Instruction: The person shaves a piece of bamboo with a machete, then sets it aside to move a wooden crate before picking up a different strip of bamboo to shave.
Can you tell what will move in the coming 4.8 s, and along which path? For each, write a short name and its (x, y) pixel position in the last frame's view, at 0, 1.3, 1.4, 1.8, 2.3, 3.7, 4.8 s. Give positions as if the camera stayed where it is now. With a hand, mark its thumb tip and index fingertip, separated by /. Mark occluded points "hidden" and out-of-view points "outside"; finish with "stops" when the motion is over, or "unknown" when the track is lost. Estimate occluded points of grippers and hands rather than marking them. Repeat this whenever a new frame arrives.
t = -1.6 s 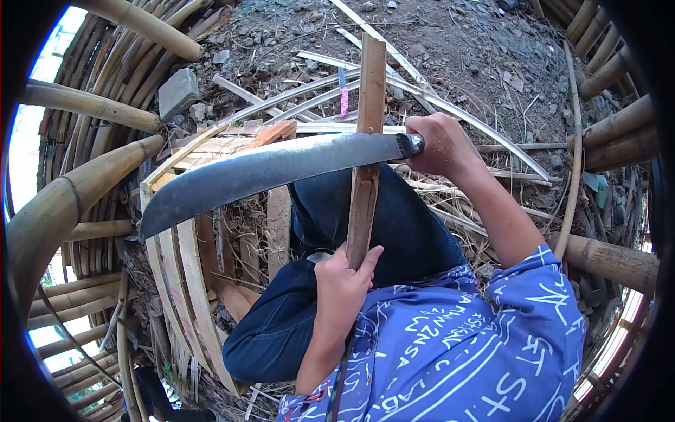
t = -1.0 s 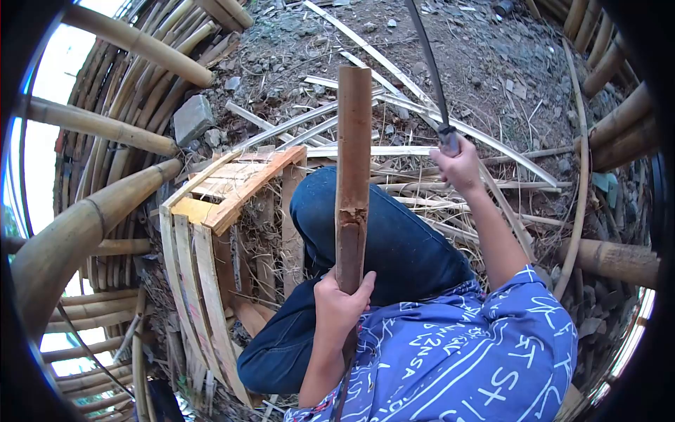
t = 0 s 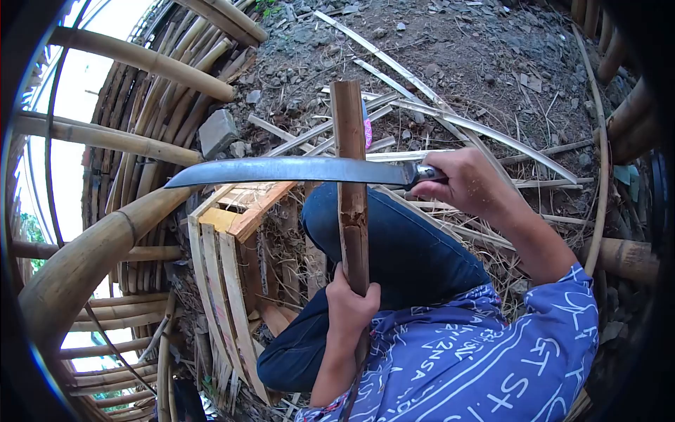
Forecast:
machete: (322, 170) (317, 138) (311, 148) (314, 144) (456, 41) (301, 139) (426, 44)
split bamboo piece: (354, 251) (355, 254) (357, 251) (359, 252) (349, 268) (359, 251) (361, 256)
left hand: (370, 276)/(357, 263) (367, 283)/(353, 272) (367, 281)/(351, 273) (365, 284)/(349, 277) (358, 294)/(341, 286) (355, 280)/(328, 260) (354, 287)/(334, 273)
right hand: (413, 193)/(436, 172) (406, 168)/(432, 155) (403, 166)/(432, 146) (405, 147)/(431, 124) (467, 66)/(486, 81) (388, 202)/(419, 199) (464, 114)/(470, 139)

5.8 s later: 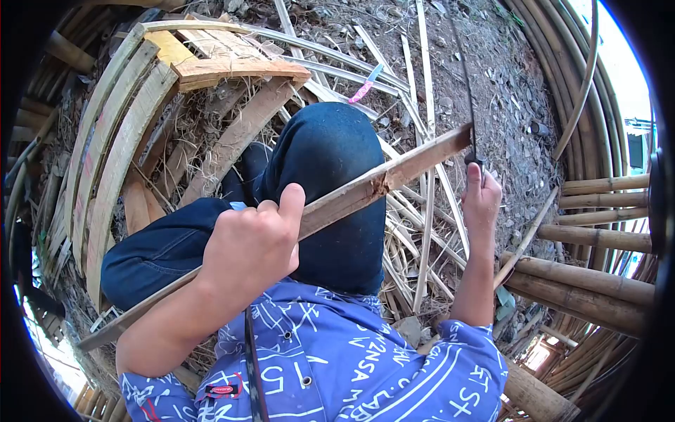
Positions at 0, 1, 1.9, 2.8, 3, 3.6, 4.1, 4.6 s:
machete: (468, 90) (445, 101) (445, 112) (458, 118) (450, 112) (462, 139) (450, 143) (542, 141)
split bamboo piece: (327, 211) (326, 213) (330, 210) (331, 209) (332, 209) (330, 209) (313, 211) (332, 195)
left hand: (280, 238)/(281, 203) (282, 234)/(287, 201) (286, 234)/(292, 204) (292, 237)/(296, 204) (294, 236)/(297, 205) (290, 241)/(294, 204) (279, 236)/(279, 199) (322, 216)/(316, 170)
right hand: (470, 160)/(465, 179) (442, 174)/(444, 190) (432, 179)/(430, 198) (444, 168)/(441, 180) (447, 165)/(449, 176) (457, 162)/(451, 170) (436, 185)/(419, 205) (486, 178)/(463, 184)

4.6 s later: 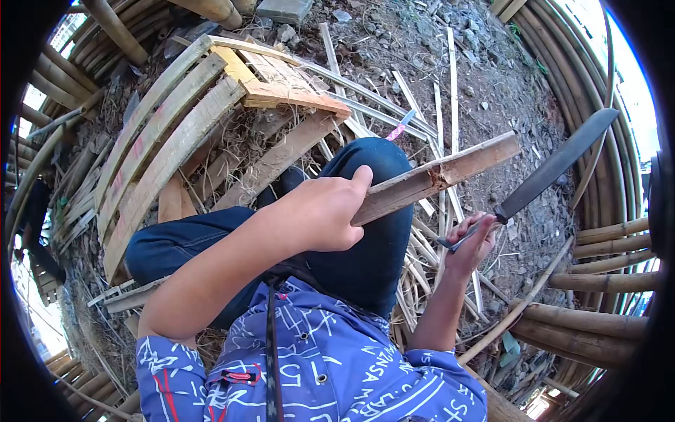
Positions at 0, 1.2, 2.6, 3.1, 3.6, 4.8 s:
machete: (543, 177) (407, 114) (525, 203) (428, 151) (491, 190) (413, 133)
split bamboo piece: (364, 209) (379, 212) (359, 221) (387, 215) (374, 216) hidden
left hand: (353, 225)/(354, 188) (373, 219)/(357, 237) (354, 223)/(337, 240) (388, 218)/(369, 238) (371, 220)/(353, 239) unknown
right hand: (492, 211)/(474, 217) (437, 221)/(446, 230) (508, 224)/(498, 241) (442, 223)/(442, 236) (482, 209)/(472, 225) (425, 210)/(441, 210)

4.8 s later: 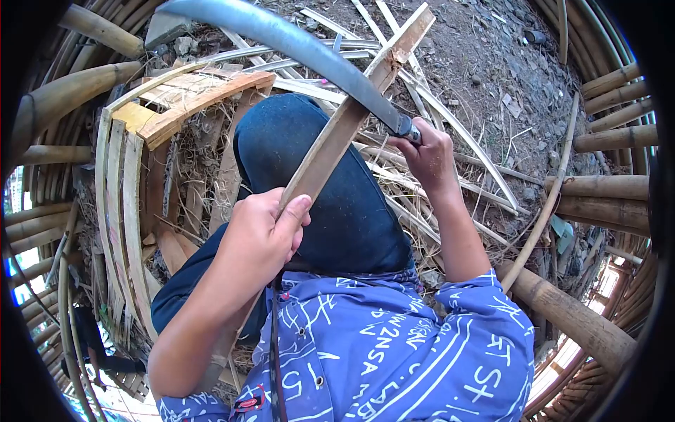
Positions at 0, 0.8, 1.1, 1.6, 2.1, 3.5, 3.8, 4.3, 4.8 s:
machete: (322, 61) (467, 63) (313, 34) (451, 78) (315, 48) (488, 81) (481, 83) (492, 54) (475, 29)
split bamboo piece: hidden (313, 163) (317, 162) (302, 185) (315, 178) (296, 220) (278, 247) (260, 257) (305, 151)
right hand: (383, 137)/(405, 126) (445, 125)/(428, 140) (382, 153)/(392, 153) (454, 100)/(443, 118) (387, 147)/(407, 157) (411, 97)/(418, 103) (416, 89)/(421, 106) (438, 55)/(441, 74) (452, 143)/(438, 163)

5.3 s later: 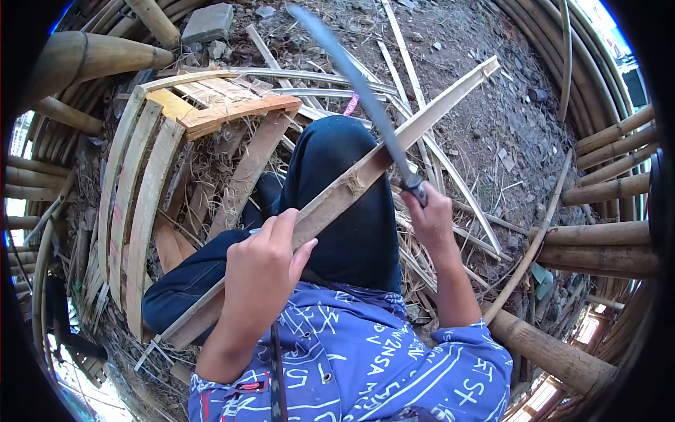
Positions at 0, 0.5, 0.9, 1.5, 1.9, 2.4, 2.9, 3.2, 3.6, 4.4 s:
machete: (367, 97) (383, 114) (399, 108) (343, 118) (450, 99) (399, 108) (357, 130) (370, 133) (379, 136) (390, 139)
split bamboo piece: (359, 179) (370, 171) (366, 177) (368, 177) (364, 184) (357, 189) (367, 189) stops
left hand: (312, 244)/(292, 213) (317, 239)/(298, 208) (310, 248)/(293, 219) (306, 248)/(290, 219) (304, 252)/(289, 221) (300, 256)/(287, 226) (324, 244)/(311, 211) (331, 234)/(320, 204) unknown
right hand: (403, 188)/(413, 191) (409, 201)/(412, 208) (418, 173)/(420, 184) (392, 198)/(401, 198) (444, 163)/(436, 181) (417, 174)/(423, 182) (389, 206)/(392, 225) (387, 201)/(395, 219) (393, 196)/(401, 208) (404, 196)/(404, 210)

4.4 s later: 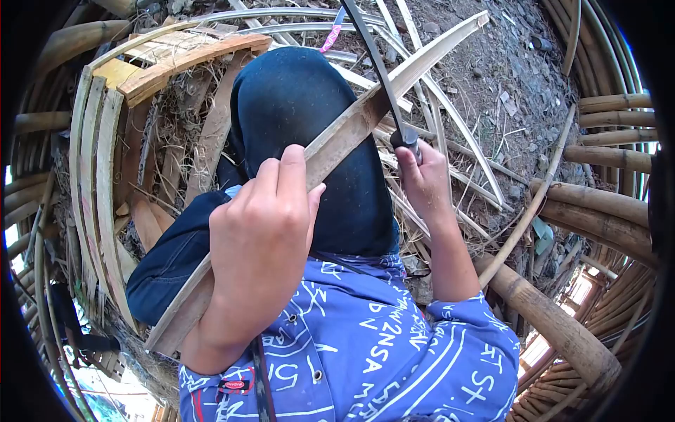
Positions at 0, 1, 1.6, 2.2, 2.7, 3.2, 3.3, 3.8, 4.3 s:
machete: (380, 69) (363, 72) (369, 75) (465, 61) (495, 62) (515, 38) (515, 32) outside (331, 49)
split bamboo piece: (348, 130) (340, 140) (341, 146) (355, 134) (347, 143) (373, 122) (363, 119) (354, 97) (391, 94)
left hand: (313, 190)/(293, 150) (308, 195)/(291, 154) (308, 200)/(290, 160) (306, 195)/(282, 153) (303, 213)/(277, 159) (250, 328)/(220, 262) (259, 324)/(246, 283) (257, 280)/(270, 268) (324, 208)/(323, 209)
right hand: (402, 141)/(401, 157) (383, 140)/(397, 155) (393, 142)/(405, 152) (443, 125)/(426, 147) (413, 87)/(415, 93) (407, 55)/(414, 53) (404, 45)/(413, 42) (441, 18)/(437, 39) (400, 171)/(406, 190)

